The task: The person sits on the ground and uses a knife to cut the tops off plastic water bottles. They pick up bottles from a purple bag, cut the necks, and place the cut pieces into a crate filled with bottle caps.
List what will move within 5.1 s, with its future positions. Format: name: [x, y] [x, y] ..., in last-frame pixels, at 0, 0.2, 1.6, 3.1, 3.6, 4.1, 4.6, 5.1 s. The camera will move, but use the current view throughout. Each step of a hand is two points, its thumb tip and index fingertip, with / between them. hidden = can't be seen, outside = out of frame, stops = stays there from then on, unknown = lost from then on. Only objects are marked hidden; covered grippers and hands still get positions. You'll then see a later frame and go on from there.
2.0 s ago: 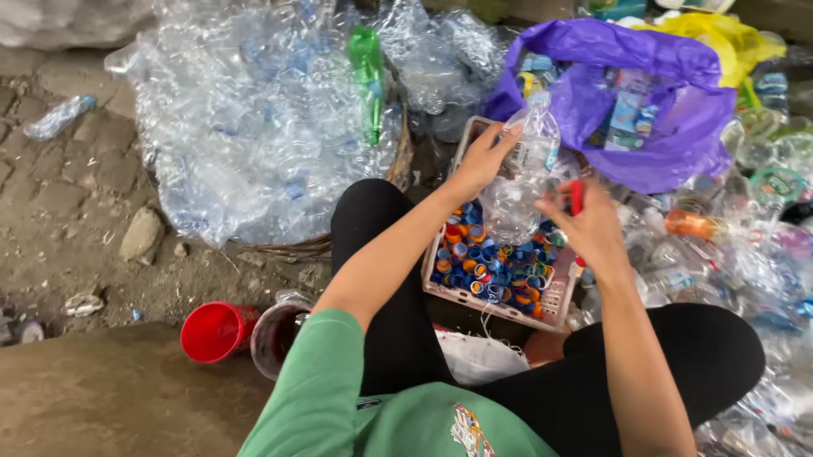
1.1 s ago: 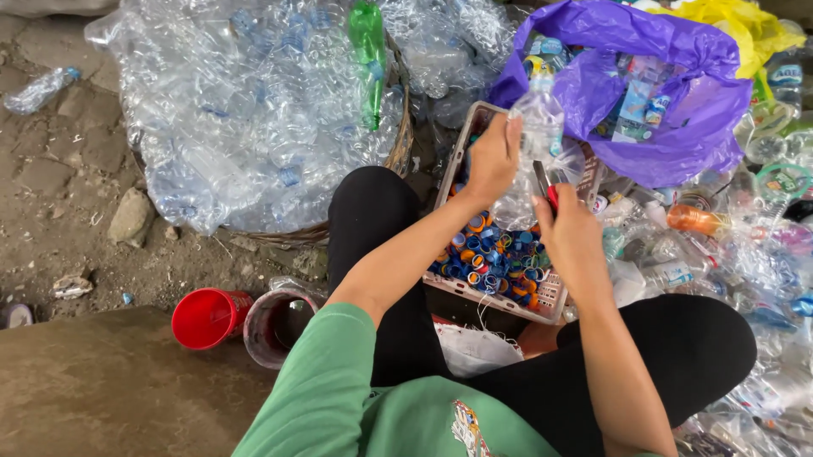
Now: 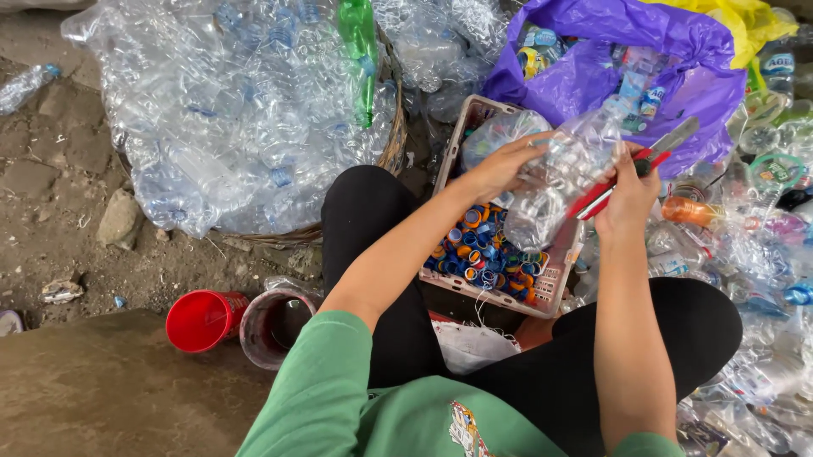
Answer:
red-handled utility knife: [634, 168] [576, 178] [653, 146] [584, 172] [599, 145] [599, 163] [582, 154] [572, 160]
crumpled clear plastic bottle: [568, 175] [538, 169] [516, 176] [510, 189] [501, 180] [512, 188] [506, 182] [499, 178]
pale blue and white bottle label: [574, 152] [553, 160] [646, 124] hidden hidden hidden hidden hidden
left hand: [548, 151]/[548, 136] [553, 167]/[548, 138] [531, 146]/[520, 131] [546, 144]/[548, 148] [533, 138]/[538, 136] [545, 151]/[550, 146] [542, 144]/[540, 137] [539, 146]/[539, 139]
right hand: [617, 147]/[620, 150] [562, 166]/[565, 165] [633, 126]/[640, 133] [572, 170]/[572, 156] [597, 147]/[597, 157] [571, 151]/[570, 152] [585, 155]/[578, 129] [570, 170]/[561, 138]

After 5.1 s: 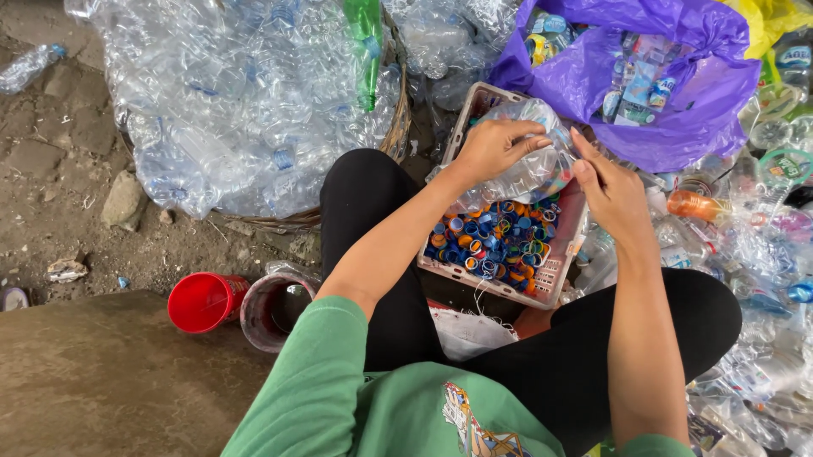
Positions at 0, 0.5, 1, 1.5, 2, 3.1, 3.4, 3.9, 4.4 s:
red-handled utility knife: [579, 155] [584, 152] [579, 149] [598, 147] [586, 152] [595, 165] [579, 152] [570, 150] [591, 143]
crumpled clear plastic bottle: [503, 171] [508, 175] [510, 176] [507, 162] [507, 169] [513, 169] [497, 157] [492, 154] [481, 154]
left hand: [546, 140]/[546, 132] [554, 143]/[552, 138] [547, 136]/[544, 142] [537, 122]/[541, 116] [543, 134]/[550, 127] [549, 134]/[548, 128] [546, 143]/[550, 132] [548, 143]/[535, 131] [541, 157]/[534, 144]
right hand: [577, 165]/[569, 132] [582, 156]/[579, 121] [574, 155]/[568, 126] [597, 155]/[596, 127] [584, 163]/[581, 123] [608, 150]/[607, 115] [580, 166]/[574, 128] [572, 161]/[564, 129] [586, 154]/[583, 131]

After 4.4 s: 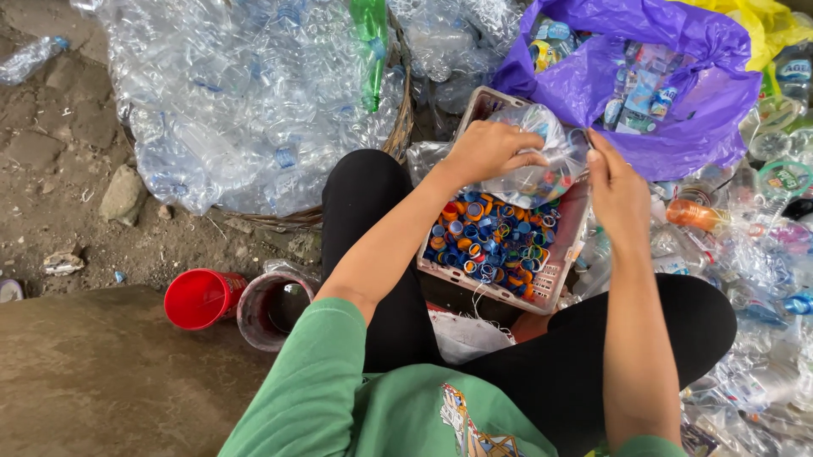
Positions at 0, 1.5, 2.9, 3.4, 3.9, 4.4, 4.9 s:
red-handled utility knife: [592, 147] [729, 138] [748, 231] [570, 184] [574, 150] [552, 160] [566, 177]
clear plastic bottle with blue neck ring: hidden hidden [749, 159] [524, 92] [542, 120] [531, 112] [542, 124]
yellow and pink bottle label: hidden hidden [766, 131] [514, 87] [537, 111] [525, 107] [518, 105]
blue and white bottle label: hidden hidden hidden [540, 90] [560, 124] [549, 118] [555, 119]
left hand: [542, 160]/[536, 148] [492, 187]/[486, 187] [556, 166]/[555, 146] [516, 101]/[519, 103] [541, 125]/[531, 129] [528, 121]/[514, 120] [519, 108]/[531, 143]
right hand: [588, 158]/[584, 136] [695, 111]/[710, 90] [698, 208]/[739, 207] [547, 175]/[569, 170] [562, 165]/[586, 138] [541, 173]/[561, 156] [551, 168]/[599, 137]

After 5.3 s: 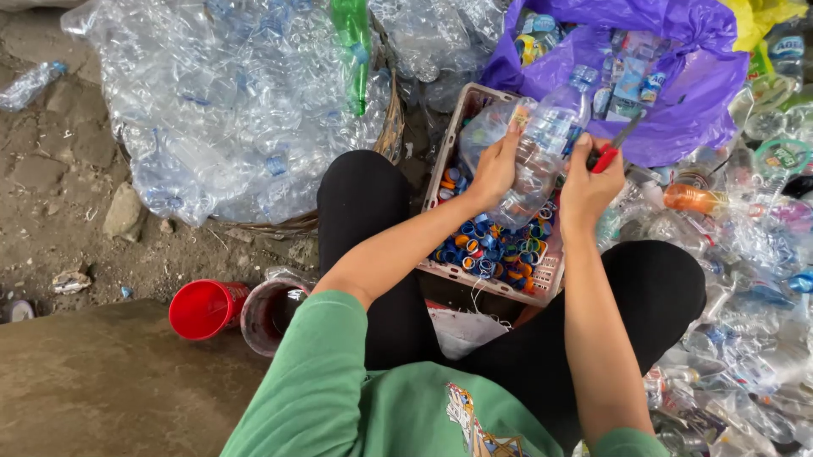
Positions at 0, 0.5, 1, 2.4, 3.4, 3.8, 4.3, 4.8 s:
red-handled utility knife: [606, 155] [596, 153] [680, 165] [578, 165] [572, 167] [575, 164] [577, 158] [575, 170]
clear plastic bottle with blue neck ring: [544, 146] [541, 143] [517, 120] [511, 157] [507, 164] [508, 164] [512, 167] [505, 165]
yellow and pink bottle label: [521, 117] hidden hidden [586, 73] stops
blue and white bottle label: [556, 132] [553, 123] [659, 122] hidden hidden hidden hidden hidden
left hand: [517, 121]/[527, 141] [507, 107]/[533, 145] [510, 100]/[507, 122] [522, 116]/[517, 139] [533, 132]/[520, 144] [532, 130]/[522, 143] [533, 129]/[528, 144] [530, 128]/[518, 149]
right hand: [586, 136]/[584, 141] [582, 138]/[579, 156] [666, 132]/[671, 135] [556, 158]/[574, 144] [553, 156]/[563, 158] [553, 156]/[562, 161] [580, 163]/[560, 163] [558, 160]/[557, 168]

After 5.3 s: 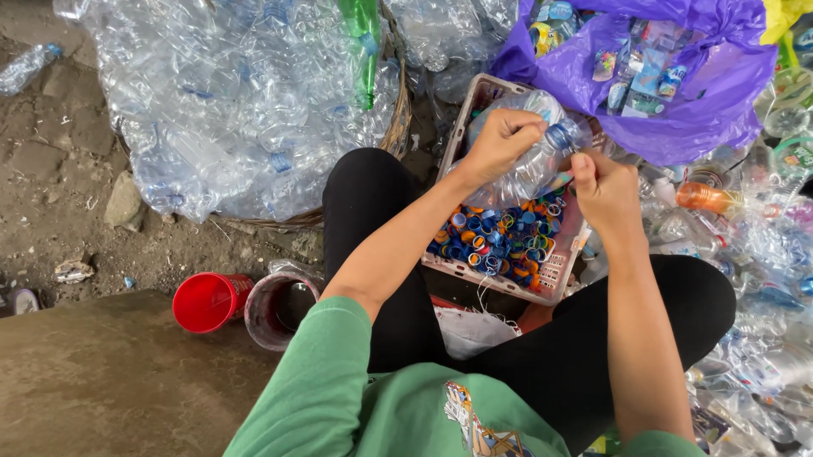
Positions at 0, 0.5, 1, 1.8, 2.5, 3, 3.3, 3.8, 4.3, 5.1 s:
red-handled utility knife: [584, 159] [598, 164] [621, 149] [602, 152] [604, 148] [569, 155] [574, 156] [586, 153] [584, 151] [576, 156]
clear plastic bottle with blue neck ring: [518, 165] [526, 178] [525, 173] [527, 172] [523, 175] [514, 165] [514, 165] [512, 177] [504, 162] [500, 159]
left hand: [544, 130]/[520, 148] [543, 133]/[542, 143] [539, 122]/[531, 137] [536, 129]/[530, 145] [543, 107]/[550, 142] [522, 119]/[524, 127] [523, 119]/[526, 129] [532, 124]/[522, 139] [521, 110]/[508, 127] [523, 109]/[519, 118]
right hand: [576, 155]/[566, 172] [579, 170]/[589, 151] [591, 144]/[587, 125] [581, 143]/[582, 141] [574, 138]/[579, 135] [554, 149]/[562, 144] [551, 154]/[565, 144] [563, 158]/[576, 137] [563, 154]/[579, 141] [553, 152]/[580, 144]

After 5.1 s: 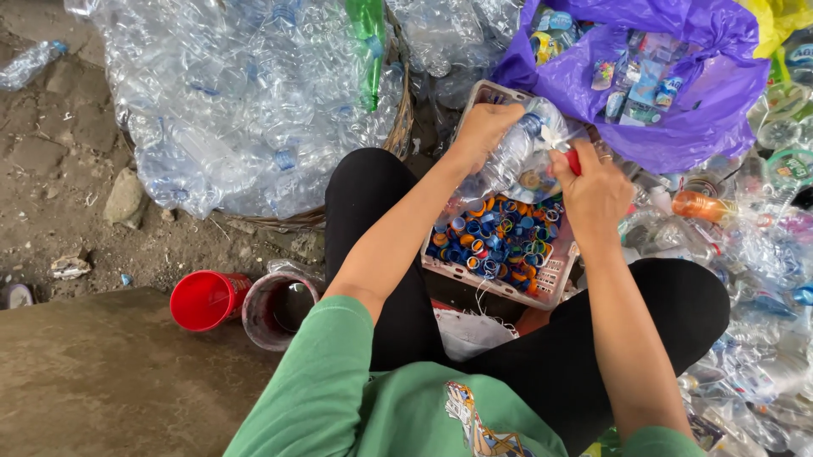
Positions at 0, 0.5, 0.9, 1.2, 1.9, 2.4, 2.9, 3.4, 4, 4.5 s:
red-handled utility knife: [573, 160] [598, 161] [590, 164] [588, 165] [597, 160] [620, 161] [579, 164] [586, 153] [641, 156] [589, 164]
clear plastic bottle with blue neck ring: [499, 163] [500, 179] [489, 174] [487, 163] [491, 157] [505, 157] [516, 183] [527, 183] [592, 155] [560, 108]
left hand: [523, 114]/[518, 123] [538, 140]/[535, 147] [549, 157]/[525, 164] [552, 165]/[530, 163] [543, 140]/[524, 153] [517, 106]/[515, 131] [530, 109]/[529, 156] [545, 120]/[537, 148] [591, 170]/[559, 172] [538, 114]/[521, 128]
right hand: [551, 155]/[577, 149] [546, 171]/[562, 138] [555, 166]/[556, 156] [561, 163]/[563, 160] [560, 156]/[572, 146] [586, 169]/[586, 156] [549, 151]/[568, 141] [547, 140]/[562, 151] [632, 126]/[613, 136] [554, 151]/[564, 164]

